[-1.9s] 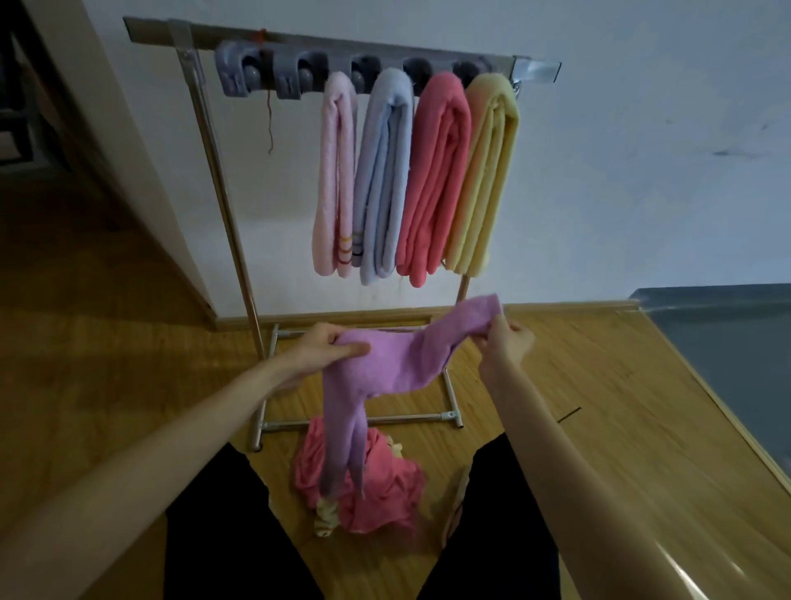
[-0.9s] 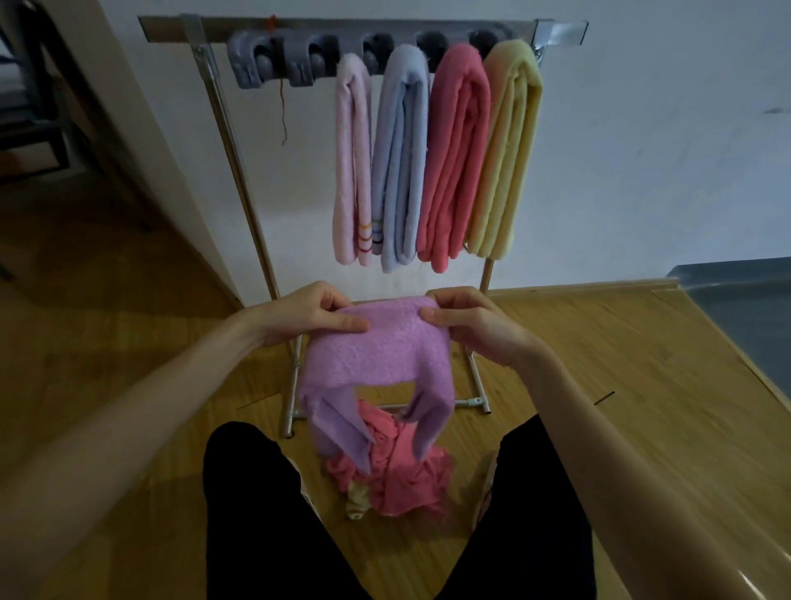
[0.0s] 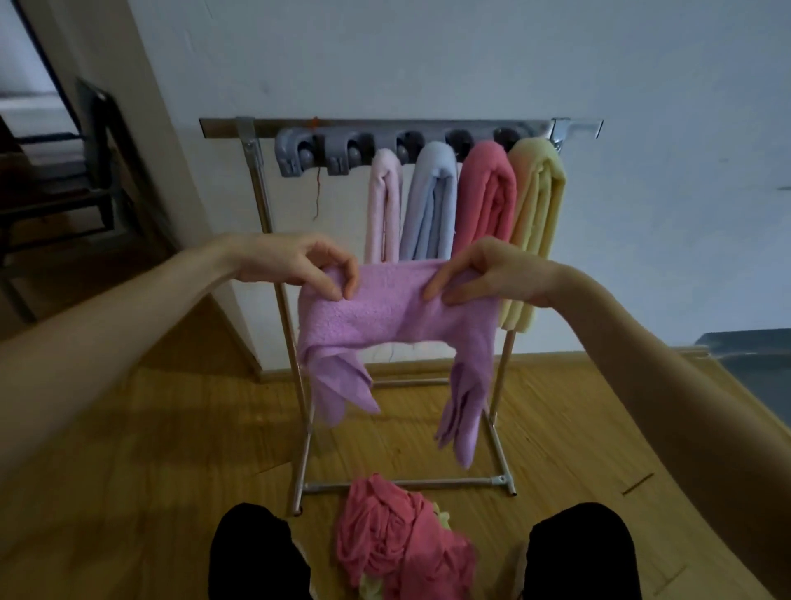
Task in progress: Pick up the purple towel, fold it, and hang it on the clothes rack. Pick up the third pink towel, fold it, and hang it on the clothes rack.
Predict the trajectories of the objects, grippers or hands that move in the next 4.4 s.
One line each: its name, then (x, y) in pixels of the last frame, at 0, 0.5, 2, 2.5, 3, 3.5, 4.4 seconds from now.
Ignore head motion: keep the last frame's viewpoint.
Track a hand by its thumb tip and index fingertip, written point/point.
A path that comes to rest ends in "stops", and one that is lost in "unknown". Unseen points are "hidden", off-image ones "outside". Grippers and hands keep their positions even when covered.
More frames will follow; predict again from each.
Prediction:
purple towel: (395, 304) (365, 96) (373, 192) (380, 205) (377, 213) (352, 219) (404, 259)
left hand: (345, 300)/(346, 300) (322, 160)/(347, 136) (371, 241)/(347, 214) (379, 261)/(374, 253) (364, 266)/(347, 266) (332, 273)/(319, 257) (373, 498)/(376, 468)
right hand: (443, 303)/(425, 297) (443, 137)/(410, 128) (417, 221)/(405, 179) (416, 249)/(429, 252) (410, 265)/(417, 256) (380, 281)/(386, 281) (435, 474)/(434, 451)

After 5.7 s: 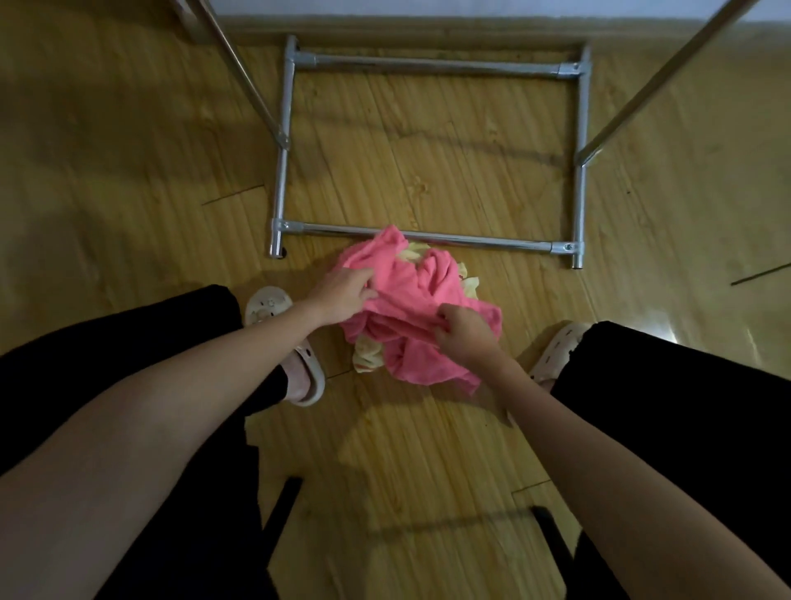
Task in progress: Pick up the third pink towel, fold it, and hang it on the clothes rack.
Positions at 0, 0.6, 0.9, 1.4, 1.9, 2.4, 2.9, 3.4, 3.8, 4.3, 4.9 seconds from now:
left hand: (376, 291)/(369, 291) (417, 314)/(409, 325) (536, 458)/(511, 439) unknown
right hand: (439, 325)/(440, 333) (485, 385)/(497, 399) (538, 426)/(541, 445) (669, 445)/(693, 545) unknown

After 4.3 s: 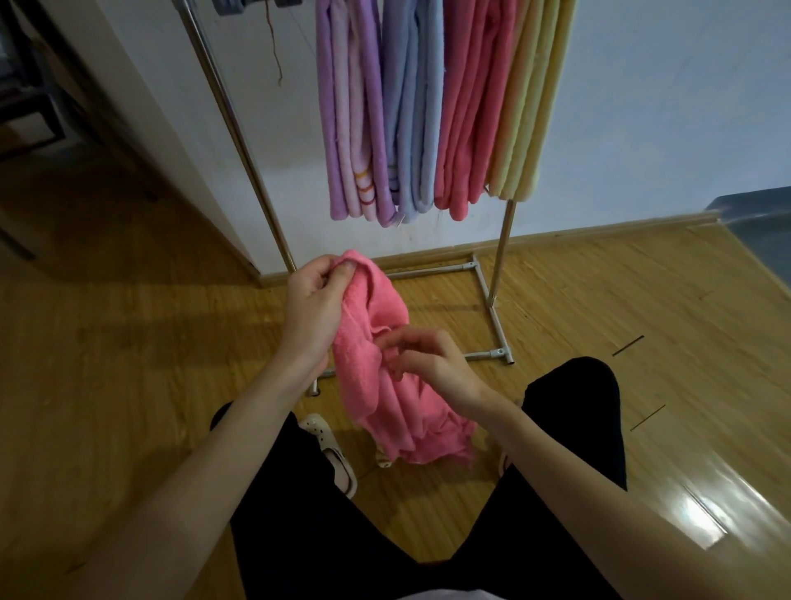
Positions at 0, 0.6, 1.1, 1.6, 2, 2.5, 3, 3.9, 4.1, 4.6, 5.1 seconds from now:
pink towel: (373, 353) (385, 364) (392, 343) (399, 325) (405, 341) (422, 335) (417, 322) (414, 303) (415, 301) (427, 262) (400, 307)
left hand: (351, 257)/(366, 266) (313, 295)/(319, 298) (314, 242)/(333, 237) (376, 225)/(410, 198) (368, 292)/(416, 281) (416, 281)/(422, 278) (427, 194)/(412, 200) (409, 185)/(401, 118) (391, 269)/(369, 191) (422, 328)/(417, 319) (423, 269)/(425, 274)
right hand: (391, 362)/(376, 352) (422, 306)/(432, 310) (462, 242)/(463, 237) (478, 196)/(472, 182) (448, 191)/(421, 190) (455, 198)/(435, 194) (456, 183)/(436, 181) (455, 136)/(438, 121) (451, 123)/(439, 109) (483, 82)/(483, 59) (508, 278)/(512, 278)

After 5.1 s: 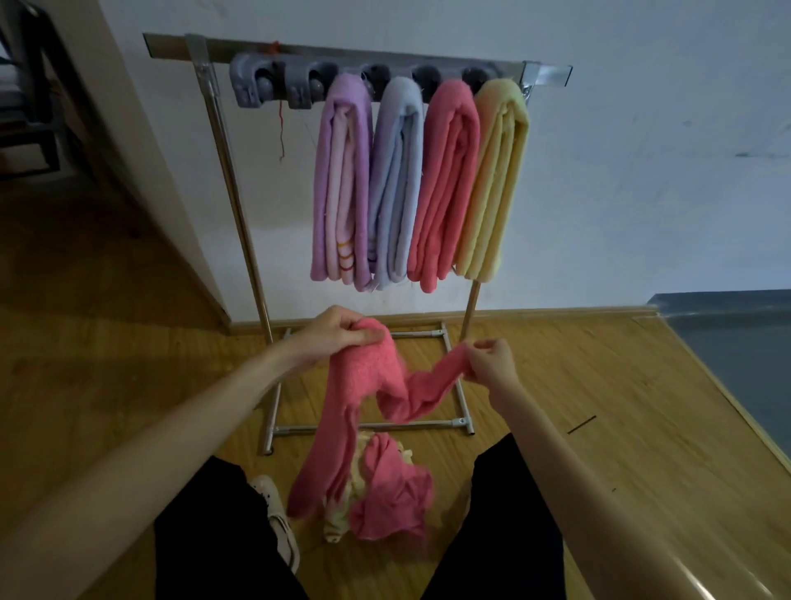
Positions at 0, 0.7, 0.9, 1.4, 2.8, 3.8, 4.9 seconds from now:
pink towel: (365, 369) (339, 371) (344, 359) (322, 324) (279, 171) (303, 185) (310, 284)
left hand: (388, 336)/(389, 341) (365, 331)/(364, 342) (344, 337)/(342, 344) (287, 289)/(298, 301) (261, 107)/(273, 78) (292, 248)/(286, 243) (303, 365)/(309, 353)
right hand: (464, 350)/(469, 351) (372, 354)/(370, 362) (390, 336)/(386, 343) (379, 325)/(348, 326) (312, 144)/(311, 100) (311, 237)/(318, 231) (358, 358)/(358, 341)

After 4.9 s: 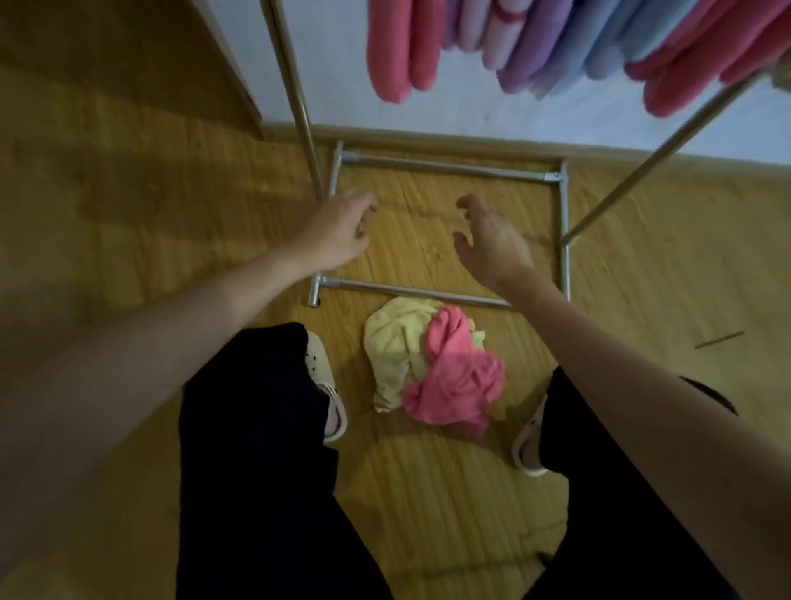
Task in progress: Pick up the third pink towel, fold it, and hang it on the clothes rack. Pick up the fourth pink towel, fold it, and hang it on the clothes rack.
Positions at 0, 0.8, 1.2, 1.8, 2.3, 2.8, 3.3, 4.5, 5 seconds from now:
pink towel: (455, 375) (458, 368) (457, 360) (466, 358) (508, 359) (545, 323) (551, 375) (469, 359) (427, 362)
left hand: (366, 232)/(376, 210) (441, 401)/(431, 401) (434, 372)/(434, 378) (477, 307)/(481, 315) (618, 254)/(628, 295) (560, 208)/(575, 226) (592, 414)/(670, 375) (448, 302)/(516, 317) (408, 281)/(484, 299)
right hand: (461, 233)/(464, 202) (450, 419)/(452, 391) (456, 397)/(459, 393) (527, 364)/(529, 364) (609, 481)/(611, 419) outside unknown

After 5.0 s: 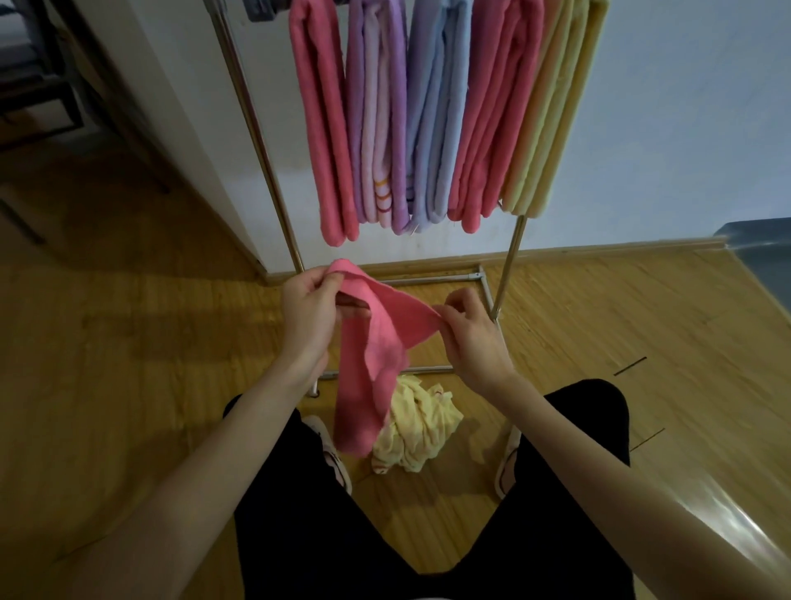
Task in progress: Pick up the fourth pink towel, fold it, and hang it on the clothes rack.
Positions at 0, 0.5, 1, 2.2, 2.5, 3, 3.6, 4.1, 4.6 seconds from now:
pink towel: (373, 346) (375, 366) (374, 353) (424, 341) (429, 345) (431, 352) (441, 348) (435, 358) (439, 351)
left hand: (340, 273)/(359, 277) (341, 268)/(362, 273) (321, 267)/(341, 272) (361, 260)/(396, 253) (390, 277)/(440, 261) (379, 335)/(437, 328) (430, 286)/(438, 292) (474, 247)/(462, 241) (469, 225)/(454, 225)
right hand: (435, 313)/(436, 309) (389, 364)/(394, 358) (418, 326)/(409, 319) (502, 256)/(505, 244) (490, 252)/(496, 229) (463, 246)/(461, 237) (471, 244)/(468, 236) (476, 243)/(467, 233) (478, 247)/(468, 223)

